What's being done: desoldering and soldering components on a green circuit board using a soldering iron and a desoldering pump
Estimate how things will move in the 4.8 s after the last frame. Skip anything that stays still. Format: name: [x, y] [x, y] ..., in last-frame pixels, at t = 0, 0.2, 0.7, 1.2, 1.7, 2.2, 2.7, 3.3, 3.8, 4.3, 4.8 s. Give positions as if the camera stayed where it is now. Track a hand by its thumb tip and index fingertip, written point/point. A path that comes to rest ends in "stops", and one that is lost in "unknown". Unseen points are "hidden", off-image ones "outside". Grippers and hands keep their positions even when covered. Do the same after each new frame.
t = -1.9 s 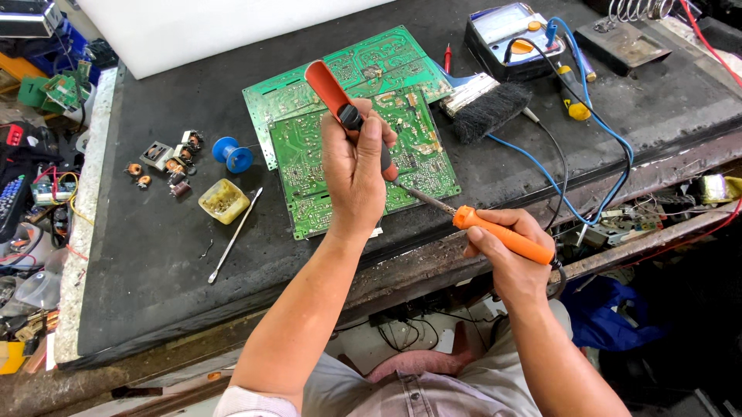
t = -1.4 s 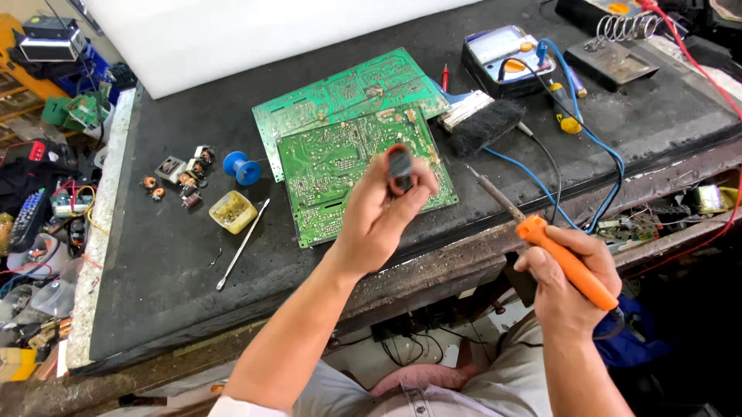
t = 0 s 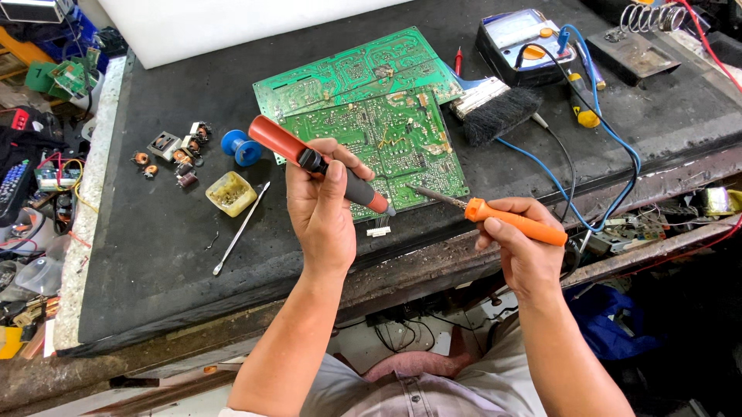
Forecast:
red and black desoldering pump: [318, 163] [319, 165] [328, 147] [353, 127] [386, 126] [372, 225] [362, 235] [373, 228] [362, 219] [325, 169] [348, 126]
orange-handled soldering iron: [489, 215] [490, 215] [486, 221] [487, 222] [490, 226] [545, 228] [505, 221] [496, 218] [494, 220] [493, 218] [491, 226]
left hand: [335, 164]/[332, 145] [335, 164]/[334, 145] [350, 148]/[347, 129] [371, 125]/[370, 113] [411, 136]/[413, 125] [346, 250]/[405, 261] [330, 226]/[390, 260] [388, 223]/[395, 213] [385, 218]/[392, 216] [348, 166]/[358, 162] [374, 125]/[374, 114]
right hand: [488, 221]/[494, 207] [490, 219]/[496, 205] [484, 226]/[493, 210] [486, 225]/[494, 210] [490, 231]/[499, 215] [539, 242]/[555, 221] [502, 227]/[515, 210] [491, 222]/[505, 206] [490, 226]/[503, 207] [488, 226]/[500, 207] [488, 233]/[500, 215]

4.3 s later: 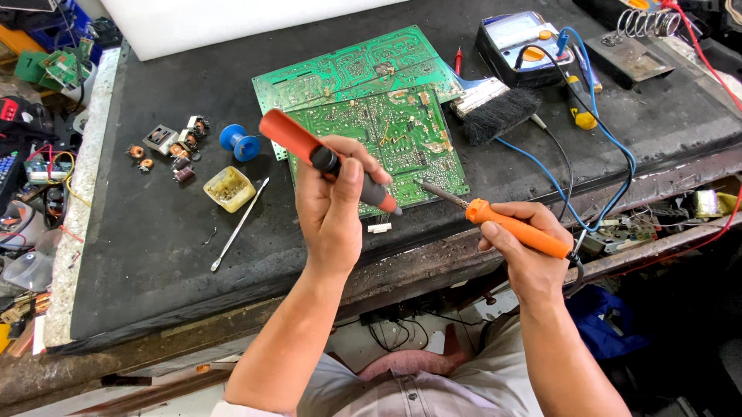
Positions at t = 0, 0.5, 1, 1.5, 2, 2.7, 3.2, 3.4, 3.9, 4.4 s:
red and black desoldering pump: [329, 162] [352, 121] [357, 117] [361, 116] [365, 113] [373, 213] [362, 213] [349, 217] [355, 231] [356, 231]
orange-handled soldering iron: [492, 217] [490, 224] [489, 226] [487, 226] [489, 223] [541, 231] [498, 206] [490, 202] [489, 204] [482, 204]
left hand: [353, 160]/[363, 157] [379, 120]/[378, 109] [380, 115]/[381, 105] [383, 114]/[384, 105] [385, 111]/[389, 103] [338, 224]/[403, 253] [369, 198]/[383, 197] [375, 212]/[374, 202] [381, 230]/[382, 223] [383, 231]/[382, 223]
right hand: [487, 224]/[499, 206] [487, 232]/[498, 214] [485, 234]/[497, 215] [480, 234]/[494, 214] [484, 232]/[496, 213] [541, 239]/[551, 226] [496, 210]/[507, 196] [489, 206]/[499, 193] [487, 208]/[498, 195] [480, 210]/[491, 195]

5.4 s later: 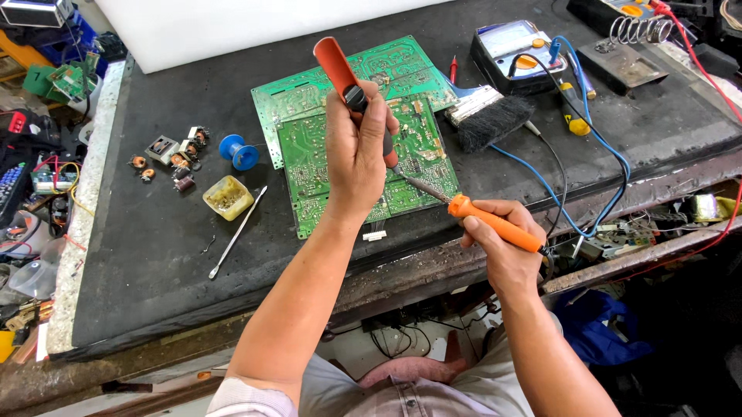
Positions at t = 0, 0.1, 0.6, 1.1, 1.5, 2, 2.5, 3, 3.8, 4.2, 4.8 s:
red and black desoldering pump: [357, 102] [356, 101] [396, 107] [351, 219] [348, 219] [261, 223] [259, 230] stops
orange-handled soldering iron: [473, 213] [473, 211] [505, 219] [517, 218] [490, 205] [484, 204] [485, 203] [484, 204] [488, 196] stops
left hand: [377, 104]/[380, 94] [375, 102]/[379, 92] [414, 124]/[418, 121] [299, 209]/[376, 249] [342, 200]/[366, 207] [279, 202]/[283, 193] [263, 210]/[272, 199] [264, 207]/[270, 189] stops
right hand: [469, 218]/[479, 204] [468, 219]/[478, 203] [503, 225]/[512, 211] [512, 224]/[524, 209] [489, 206]/[496, 195] [480, 206]/[489, 193] [482, 207]/[491, 194] [480, 208]/[491, 193] [484, 205]/[495, 186] stops

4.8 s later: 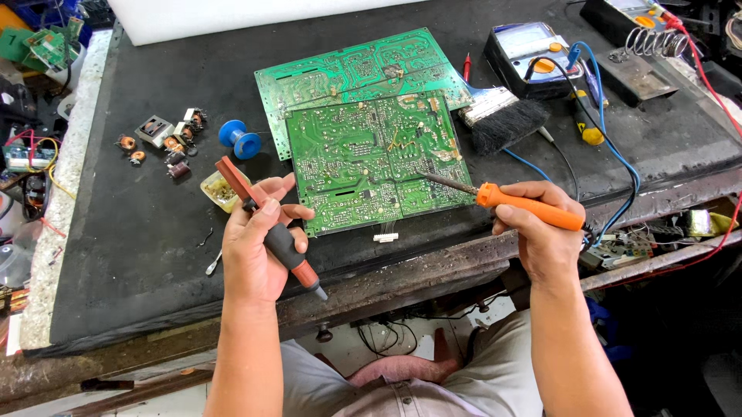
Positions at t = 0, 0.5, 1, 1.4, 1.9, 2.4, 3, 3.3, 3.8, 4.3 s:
orange-handled soldering iron: [502, 199] [506, 174] [502, 131] [502, 131] [507, 174] [502, 206] [493, 221] stops
right hand: [499, 210]/[508, 191] [502, 182]/[505, 167] [510, 140]/[499, 126] [517, 149]/[499, 127] [504, 177]/[510, 172] [499, 204]/[506, 196] [490, 222]/[500, 212] [491, 220]/[503, 211] [485, 224]/[501, 208] [483, 228]/[498, 209]

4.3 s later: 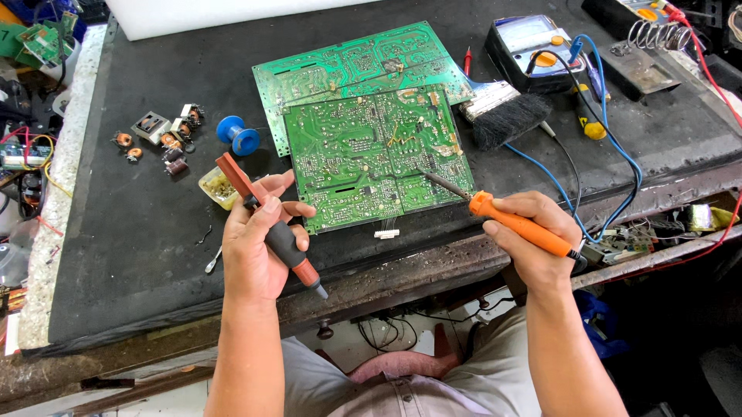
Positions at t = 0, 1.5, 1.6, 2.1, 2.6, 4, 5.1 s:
right hand: [484, 223]/[500, 204] [479, 232]/[479, 218] [477, 232]/[476, 220] [484, 225]/[481, 217] [479, 229]/[474, 220] [490, 214]/[503, 193] [476, 226]/[494, 205]

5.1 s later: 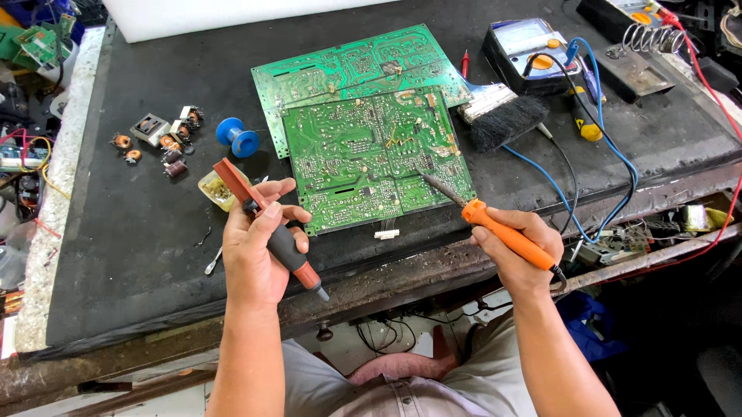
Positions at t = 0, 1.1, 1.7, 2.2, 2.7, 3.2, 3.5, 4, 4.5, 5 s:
red and black desoldering pump: [269, 226] [268, 225] [268, 226] [269, 225] [269, 224] [269, 225] [269, 224] [263, 216] [368, 94] [403, 71]
orange-handled soldering iron: [487, 219] [493, 213] [496, 208] [498, 206] [496, 207] [496, 206] [497, 203] [493, 205] stops
left hand: [277, 207]/[279, 188] [276, 207]/[278, 187] [278, 206]/[279, 187] [277, 207]/[278, 186] [278, 205]/[279, 186] [278, 206]/[278, 188] [279, 206]/[279, 189] [278, 204]/[267, 185] [397, 100]/[390, 78] [425, 76]/[423, 61]
right hand: [474, 228]/[492, 207] [485, 219]/[497, 205] [489, 211]/[498, 202] [490, 211]/[500, 201] [489, 212]/[499, 201] [490, 215]/[501, 198] [491, 210]/[501, 195] [486, 212]/[499, 194] [483, 211]/[496, 195] [486, 215]/[495, 205]

